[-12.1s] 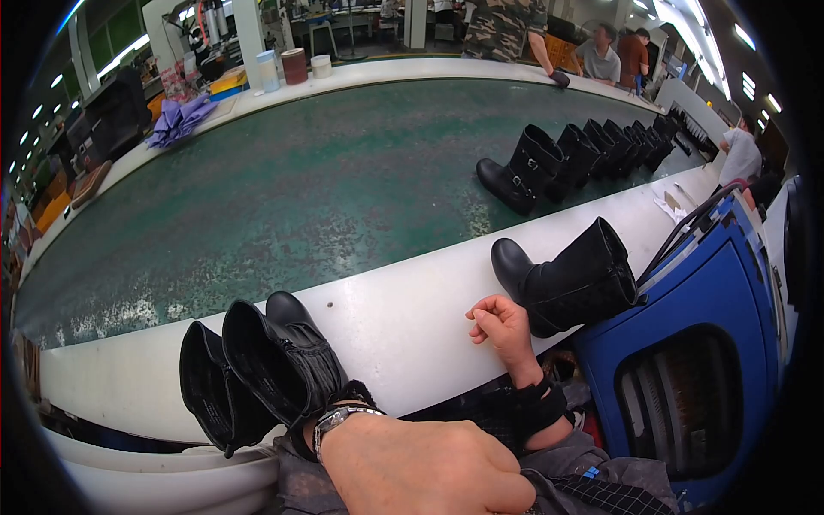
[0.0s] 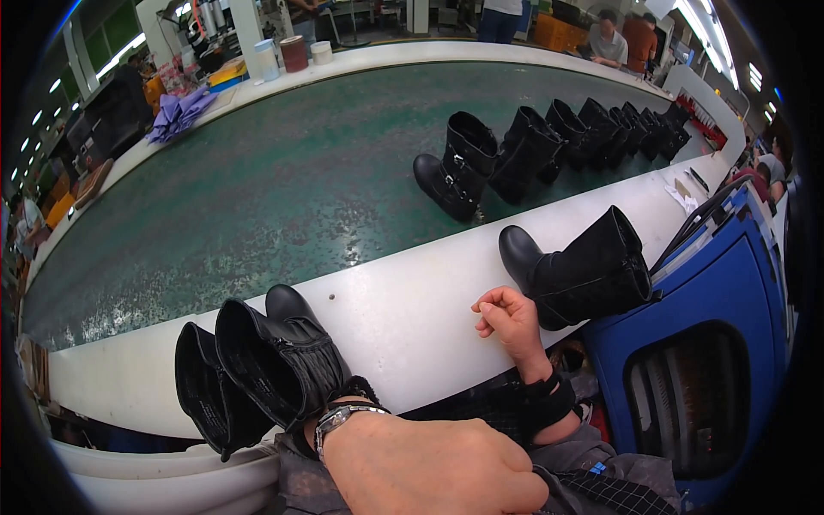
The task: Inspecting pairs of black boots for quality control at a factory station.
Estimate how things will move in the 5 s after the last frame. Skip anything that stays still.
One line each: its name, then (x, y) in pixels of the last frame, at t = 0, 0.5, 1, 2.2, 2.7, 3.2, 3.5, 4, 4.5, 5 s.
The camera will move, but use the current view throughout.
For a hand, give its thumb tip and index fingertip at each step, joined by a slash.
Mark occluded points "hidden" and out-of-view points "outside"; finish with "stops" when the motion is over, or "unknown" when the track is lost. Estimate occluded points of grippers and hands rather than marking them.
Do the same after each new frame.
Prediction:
black quilted boot with buckles: (460, 167) (460, 167) (460, 167) (460, 167) (416, 163) (426, 172) (430, 171) (427, 169) (429, 168) (432, 204)

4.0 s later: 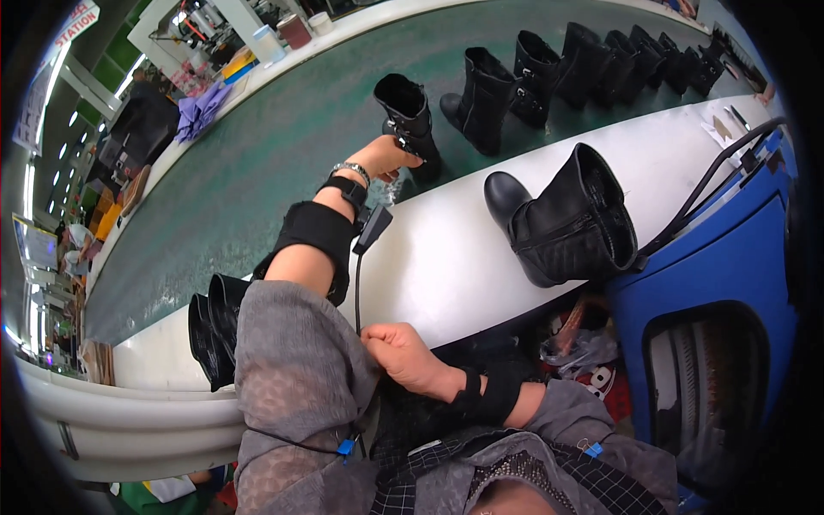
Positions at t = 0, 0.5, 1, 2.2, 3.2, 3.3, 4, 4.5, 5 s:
black quilted boot with buckles: (409, 124) (411, 122) (418, 158) (411, 158) (369, 140) (374, 140) (348, 244) (383, 293) (383, 293)
black quilted boot with buckles: (566, 221) (566, 221) (566, 221) (566, 221) (566, 221) (566, 221) (566, 221) (566, 221) (553, 242)
left hand: (422, 161)/(407, 158) (416, 153)/(402, 147) (410, 161)/(401, 159) (395, 153)/(384, 154) (405, 159)/(374, 139) (413, 153)/(375, 146) (348, 263)/(371, 231) (382, 319)/(395, 282) (391, 313)/(405, 282)
right hand: (358, 342)/(361, 361) (354, 381)/(344, 395) (339, 445)/(346, 464) (323, 394)/(303, 381) (386, 306)/(389, 324) (424, 278)/(425, 290) (449, 265)/(450, 273) (548, 290)/(559, 284) (548, 255)/(557, 223)

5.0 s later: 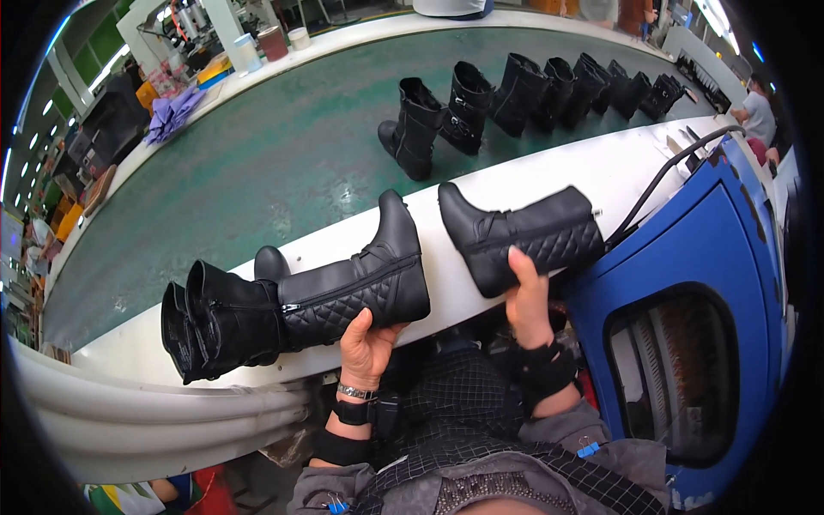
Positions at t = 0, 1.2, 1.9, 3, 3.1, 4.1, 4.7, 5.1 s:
black quilted boot with buckles: (360, 287) (366, 286) (325, 269) (346, 275) (344, 275) (358, 306) (359, 302) (353, 306)
black quilted boot with buckles: (518, 238) (495, 262) (580, 202) stops
black quilted boot with buckles: (412, 130) (412, 130) (412, 130) (413, 124) (414, 123) (494, 288) (492, 284) (502, 287)
left hand: (367, 309)/(377, 281) (376, 313)/(385, 287) (362, 296)/(344, 275) (385, 307)/(344, 287) (385, 307)/(344, 286) (370, 321)/(370, 300) (367, 321)/(378, 299) (382, 326)/(370, 301)
right hand: (513, 252)/(519, 226) (486, 287)/(486, 260) (553, 225)/(571, 210) (406, 133)/(405, 133) (408, 132)/(407, 132) (492, 301)/(476, 283) (487, 309)/(470, 294) (481, 316)/(478, 291)

